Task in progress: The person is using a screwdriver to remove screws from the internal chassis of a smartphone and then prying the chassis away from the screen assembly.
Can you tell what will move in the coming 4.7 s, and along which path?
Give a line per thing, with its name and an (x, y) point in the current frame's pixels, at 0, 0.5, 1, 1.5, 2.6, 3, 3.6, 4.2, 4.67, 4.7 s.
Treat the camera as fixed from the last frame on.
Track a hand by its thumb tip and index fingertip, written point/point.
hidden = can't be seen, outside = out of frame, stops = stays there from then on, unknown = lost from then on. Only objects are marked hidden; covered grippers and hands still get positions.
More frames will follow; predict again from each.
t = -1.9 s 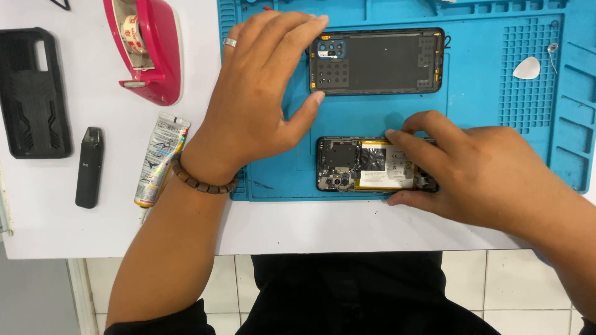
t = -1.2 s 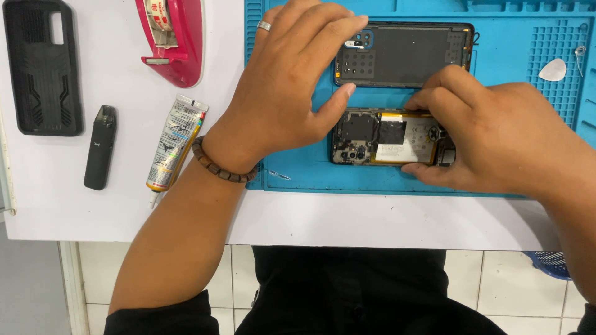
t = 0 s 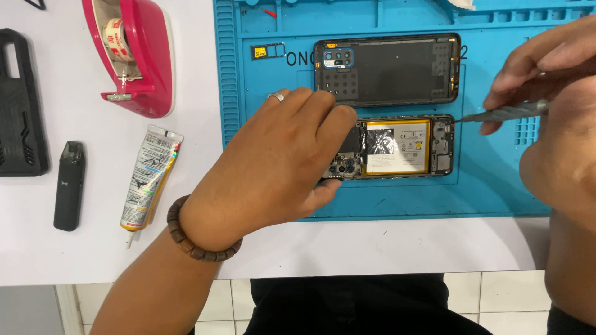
opened smartphone with exposed battery: (384, 147) (407, 152) stops
gray precision screwdriver: (517, 112) (445, 109) (420, 113) (414, 117) (417, 113) (416, 121) (416, 120) (416, 117) (434, 115) (436, 116)
left hand: (333, 182)/(337, 131) (354, 192)/(366, 116) (351, 195)/(347, 128) (365, 189)/(358, 125) (365, 189)/(360, 131) (364, 190)/(360, 133) (366, 178)/(336, 142) (353, 139)/(340, 136) (364, 135)/(362, 125) (365, 130)/(362, 128)
right hand: (569, 52)/(546, 55) (425, 100)/(466, 84) (380, 112)/(425, 90) (411, 131)/(414, 93) (380, 143)/(435, 85) (410, 132)/(433, 107) (386, 140)/(433, 100) (390, 124)/(433, 104) (410, 124)/(456, 117) (411, 124)/(460, 120)

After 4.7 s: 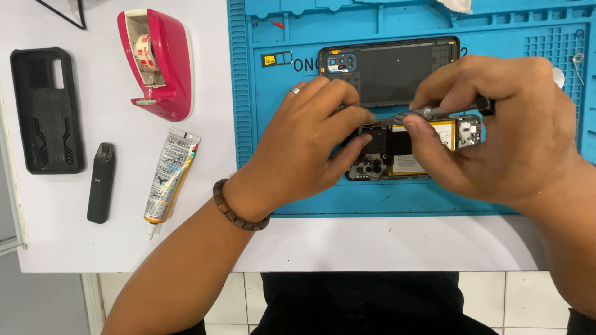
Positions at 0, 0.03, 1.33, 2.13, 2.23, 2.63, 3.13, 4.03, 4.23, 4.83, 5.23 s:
gray precision screwdriver: (431, 113) (433, 113) (388, 122) (385, 121) (389, 117) (386, 121) (388, 118) (384, 123) (387, 121) (391, 117) (391, 117)
left hand: (365, 132)/(363, 122) (366, 128)/(362, 125) (339, 136)/(327, 138) (337, 140)/(324, 154) (338, 141)/(325, 153) (340, 142)/(328, 150) (333, 135)/(316, 144) (341, 138)/(324, 147) stops
right hand: (409, 121)/(453, 114) (409, 121)/(456, 116) (354, 137)/(403, 109) (381, 131)/(392, 106) (377, 134)/(390, 107) (376, 127)/(393, 101) (387, 131)/(393, 103) (376, 127)/(395, 105) (353, 146)/(399, 101) (363, 122)/(405, 104) (357, 131)/(406, 102)

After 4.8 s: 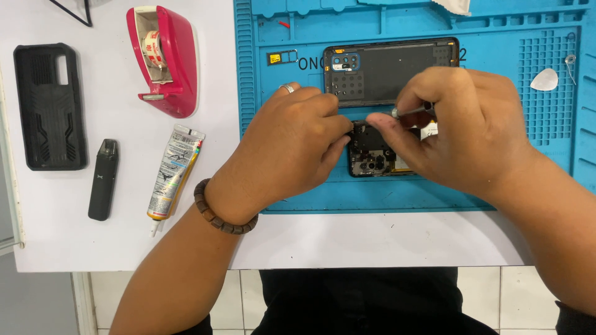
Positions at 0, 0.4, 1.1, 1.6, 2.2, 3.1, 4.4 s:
gray precision screwdriver: (398, 113) (397, 113) (397, 112) (395, 115) (397, 116) (404, 111) (393, 131)
left hand: (345, 136)/(334, 141) (345, 134)/(333, 140) (343, 132)/(328, 143) (342, 132)/(329, 142) (344, 133)/(332, 140) (351, 134)/(353, 120) (348, 126)/(342, 126)
right hand: (370, 119)/(411, 100) (365, 127)/(413, 98) (390, 117)/(409, 99) (389, 118)/(408, 104) (370, 138)/(407, 101) (385, 116)/(424, 96) (383, 128)/(403, 120)

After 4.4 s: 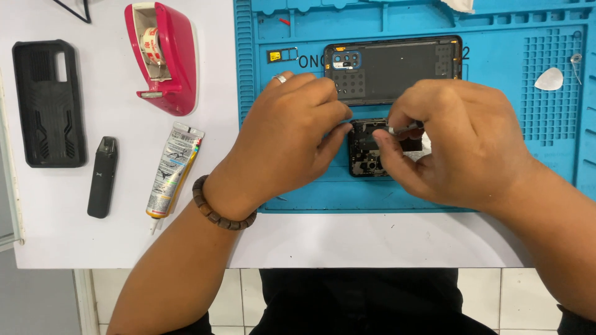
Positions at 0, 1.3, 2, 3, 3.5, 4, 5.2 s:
gray precision screwdriver: (392, 130) (390, 135) (394, 133) (395, 135) (394, 135) (408, 127) (397, 138)
left hand: (347, 124)/(341, 124) (353, 143)/(353, 127) (353, 142)/(352, 128) (353, 143)/(352, 127) (353, 146)/(353, 128) (359, 151)/(360, 138) (357, 147)/(354, 123)
right hand: (383, 126)/(402, 119) (386, 137)/(404, 126) (363, 148)/(409, 127) (367, 143)/(409, 132) (377, 133)/(410, 128) (396, 135)/(429, 109) (384, 139)/(407, 122)

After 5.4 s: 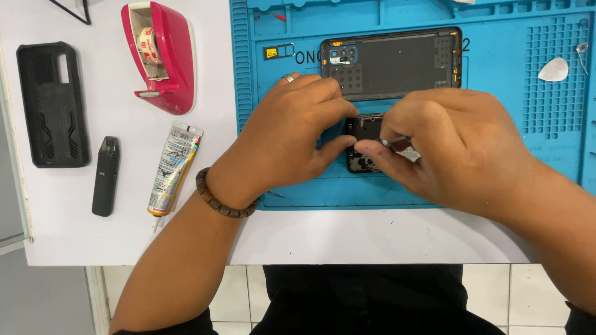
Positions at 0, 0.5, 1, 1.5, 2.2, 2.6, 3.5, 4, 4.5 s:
gray precision screwdriver: (387, 142) (390, 139) (389, 145) (390, 144) (382, 147) (391, 142) (438, 119) (422, 132) (398, 146)
left hand: (355, 141)/(353, 119) (359, 150)/(356, 120) (355, 149)/(356, 121) (355, 150)/(355, 122) (355, 149)/(354, 120) (356, 149)/(356, 121) (336, 80)/(340, 75) (364, 119)/(356, 103) (361, 124)/(352, 112)
right hand: (362, 144)/(399, 129) (360, 152)/(406, 129) (360, 156)/(402, 139) (360, 156)/(402, 137) (381, 147)/(396, 140) (373, 145)/(404, 132) (429, 120)/(461, 105) (407, 132)/(443, 110) (397, 152)/(409, 141)

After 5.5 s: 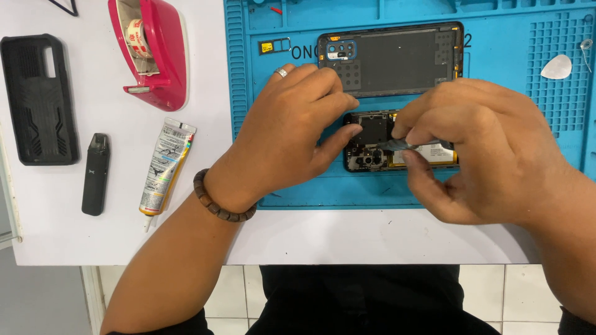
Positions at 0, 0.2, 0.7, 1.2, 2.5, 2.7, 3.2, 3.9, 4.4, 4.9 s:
gray precision screwdriver: (408, 143) (412, 141) (414, 141) (415, 138) (475, 105) (460, 109) (457, 112) (400, 145) (371, 162) (382, 158)
left hand: (359, 126)/(350, 112) (357, 128)/(351, 113) (360, 129)/(351, 114) (359, 130)/(351, 115) (326, 72)/(325, 78) (334, 75)/(339, 73) (335, 81)/(331, 84) (349, 139)/(352, 123) stops
right hand: (408, 147)/(420, 132) (379, 171)/(419, 125) (381, 162)/(434, 126) (378, 153)/(435, 131) (446, 97)/(512, 85) (433, 107)/(492, 94) (433, 109)/(494, 91) (379, 150)/(414, 132) (372, 162)/(386, 159) (389, 159)/(393, 150)

